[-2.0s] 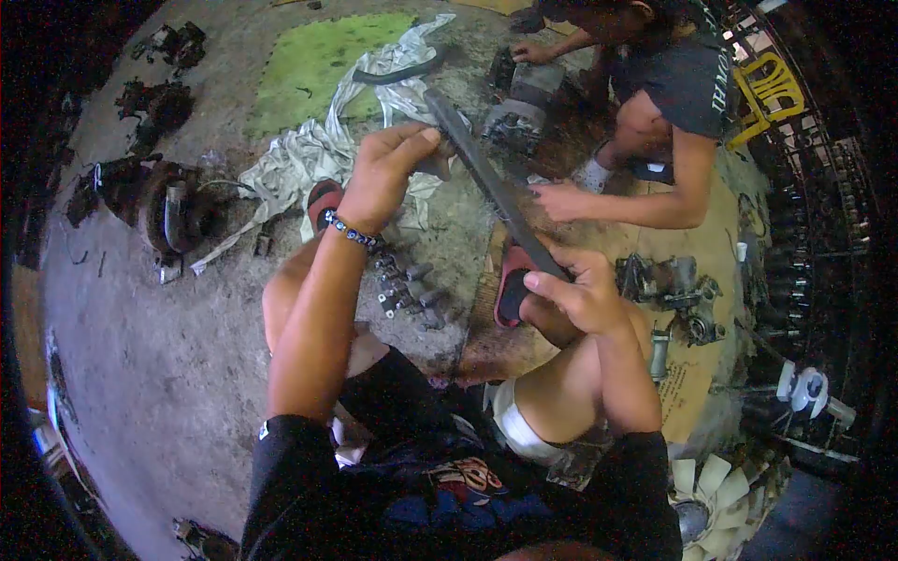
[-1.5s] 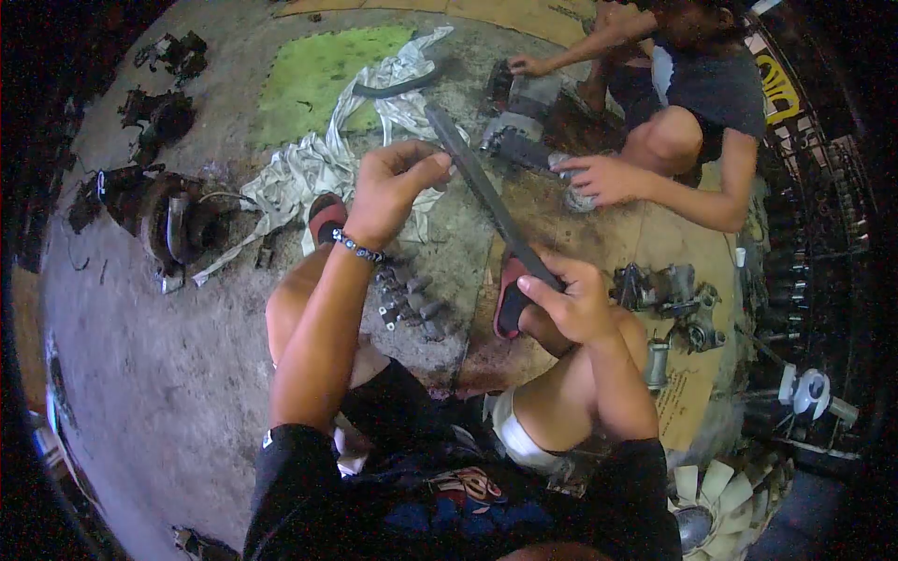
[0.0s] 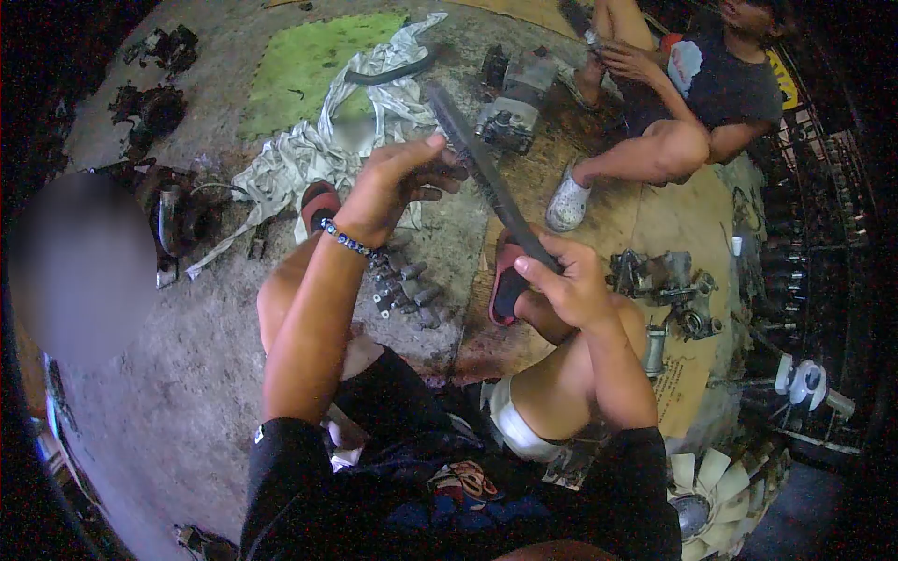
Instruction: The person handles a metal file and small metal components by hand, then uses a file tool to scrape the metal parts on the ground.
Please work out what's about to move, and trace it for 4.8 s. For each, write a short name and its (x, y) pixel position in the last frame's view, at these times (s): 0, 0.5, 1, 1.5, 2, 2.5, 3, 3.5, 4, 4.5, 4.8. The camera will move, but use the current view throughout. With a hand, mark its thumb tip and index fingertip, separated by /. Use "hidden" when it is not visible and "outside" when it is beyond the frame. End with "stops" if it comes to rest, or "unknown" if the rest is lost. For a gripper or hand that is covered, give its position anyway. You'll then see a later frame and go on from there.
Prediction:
long dark wire brush (file-like tool): (491, 184) (485, 185) (474, 190) (475, 190) (477, 181) (477, 178) (473, 186) stops
left hand: (433, 135)/(453, 163) (439, 149)/(446, 168) (444, 154)/(438, 174) (441, 161)/(443, 174) (436, 157)/(442, 168) (435, 163)/(436, 168) (434, 161)/(438, 165) (457, 162)/(453, 175) (449, 166)/(450, 175) (442, 158)/(449, 170) (443, 163)/(444, 177)

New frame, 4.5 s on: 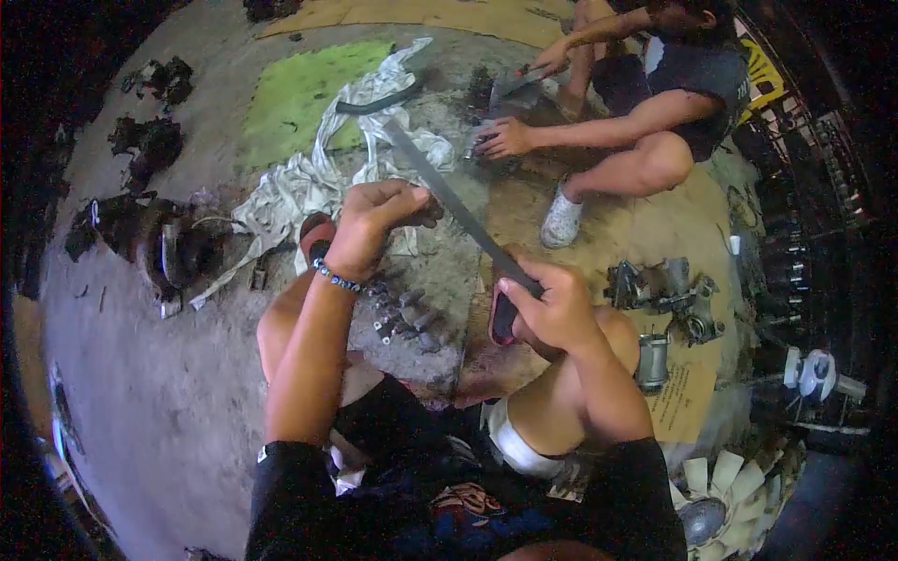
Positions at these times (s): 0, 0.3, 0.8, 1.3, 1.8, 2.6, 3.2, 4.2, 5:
long dark wire brush (file-like tool): (462, 216) (459, 216) (459, 213) (470, 207) (473, 201) (481, 193) (480, 192) (472, 194) (463, 189)
left hand: (421, 191)/(430, 202) (423, 196)/(426, 209) (421, 194)/(425, 200) (421, 179)/(435, 207) (429, 188)/(451, 217) (433, 191)/(463, 210) (429, 196)/(457, 211) (448, 208)/(457, 218) (438, 199)/(444, 209)
right hand: (506, 284)/(506, 258) (508, 283)/(507, 255) (500, 287)/(498, 262) (498, 281)/(493, 257) (501, 274)/(497, 256) (500, 267)/(496, 259) (501, 267)/(498, 256) (499, 268)/(500, 245) (497, 259)/(496, 234)

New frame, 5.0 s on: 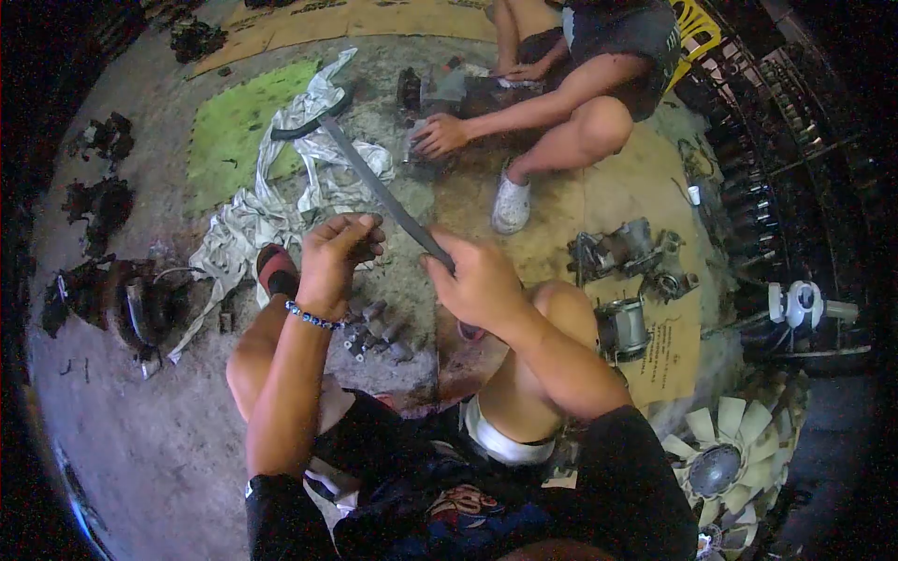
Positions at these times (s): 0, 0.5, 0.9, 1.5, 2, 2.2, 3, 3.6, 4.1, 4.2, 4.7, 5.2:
long dark wire brush (file-like tool): (386, 199) (378, 201) (380, 203) (380, 209) (380, 217) (376, 215) (368, 224) stops
left hand: (364, 214)/(373, 223) (363, 213)/(369, 224) (365, 213)/(370, 228) (312, 196)/(338, 201) (302, 201)/(331, 208) (309, 205)/(329, 212) (292, 208)/(313, 219) (299, 217)/(314, 220) (287, 204)/(308, 220) (288, 204)/(312, 220) (326, 211)/(326, 230) (328, 216)/(328, 231)
right hand: (432, 262)/(428, 237) (428, 264)/(424, 240) (423, 259)/(420, 240) (419, 276)/(423, 277) (421, 278)/(419, 267) (422, 281)/(417, 264) (419, 286)/(412, 267) (421, 294)/(411, 268) (410, 294)/(404, 282) (413, 295)/(407, 282) (418, 292)/(414, 275) (420, 290)/(417, 275)

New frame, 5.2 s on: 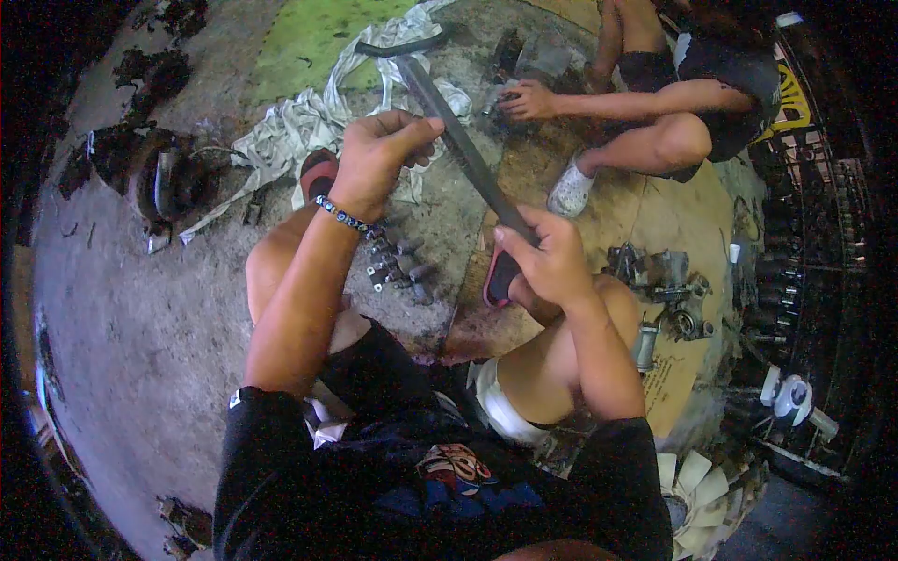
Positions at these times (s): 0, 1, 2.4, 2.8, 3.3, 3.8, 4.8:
left hand: (437, 123)/(429, 140) (429, 117)/(427, 131) (425, 116)/(429, 129) (417, 101)/(433, 124) (410, 98)/(416, 116) (406, 100)/(414, 110) (405, 92)/(413, 112)

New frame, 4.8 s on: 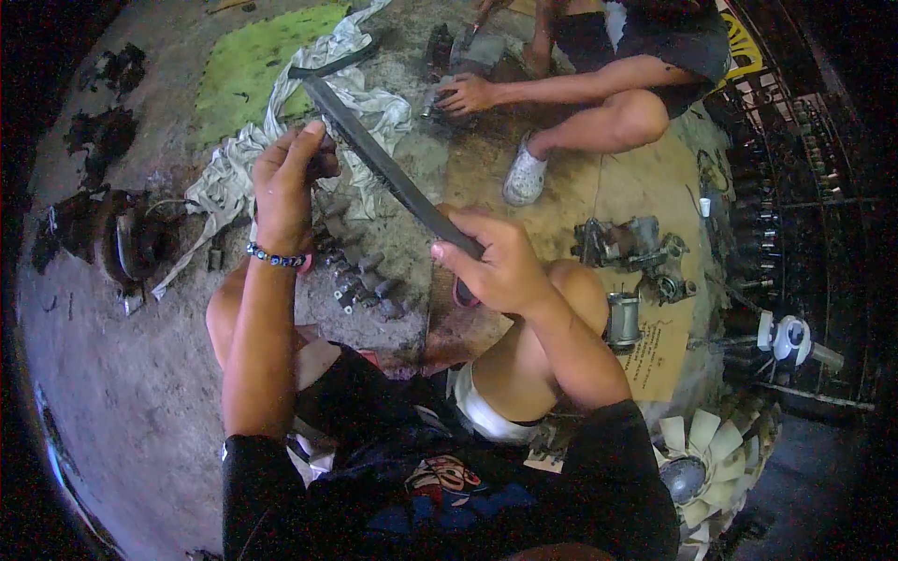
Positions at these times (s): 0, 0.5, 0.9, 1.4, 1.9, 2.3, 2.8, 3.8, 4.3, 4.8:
left hand: (311, 124)/(326, 141) (303, 119)/(324, 133) (296, 121)/(321, 128) (268, 118)/(289, 109) (266, 136)/(289, 110) (284, 132)/(289, 113) (284, 125)/(276, 112) (288, 127)/(286, 113) (285, 132)/(282, 122) (287, 135)/(280, 125)
right hand: (437, 249)/(436, 230) (441, 249)/(442, 216) (435, 257)/(433, 226) (443, 256)/(439, 234) (449, 263)/(448, 251) (450, 255)/(446, 241) (449, 257)/(449, 239) (450, 255)/(448, 237) (452, 253)/(451, 230) (450, 252)/(451, 229)

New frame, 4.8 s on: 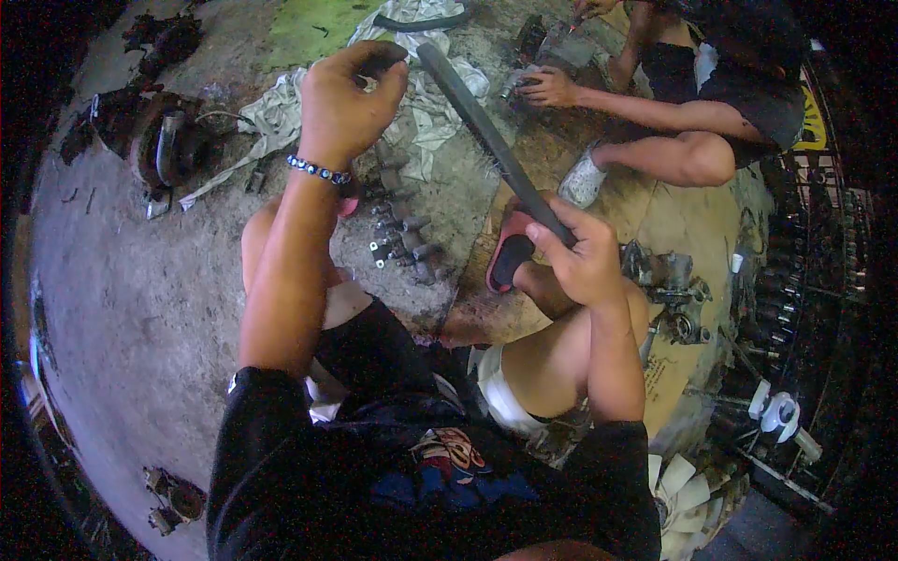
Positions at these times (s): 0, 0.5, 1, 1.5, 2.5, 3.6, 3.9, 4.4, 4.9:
long dark wire brush (file-like tool): (495, 146) (496, 146) (495, 147) (493, 145) (499, 143) (506, 142) (508, 142) (509, 140) (506, 170)
left hand: (403, 65)/(394, 54) (406, 66)/(394, 55) (404, 68)/(394, 63) (402, 65)/(392, 65) (419, 68)/(409, 61) (429, 78)/(420, 52) (433, 83)/(428, 56) (444, 71)/(425, 50) (476, 102)/(468, 106)
right hand: (531, 228)/(535, 207) (532, 228)/(535, 206) (532, 228)/(537, 206) (532, 229)/(534, 207) (532, 227)/(535, 203) (534, 226)/(537, 206) (535, 226)/(536, 205) (540, 228)/(545, 204) (539, 253)/(543, 232)

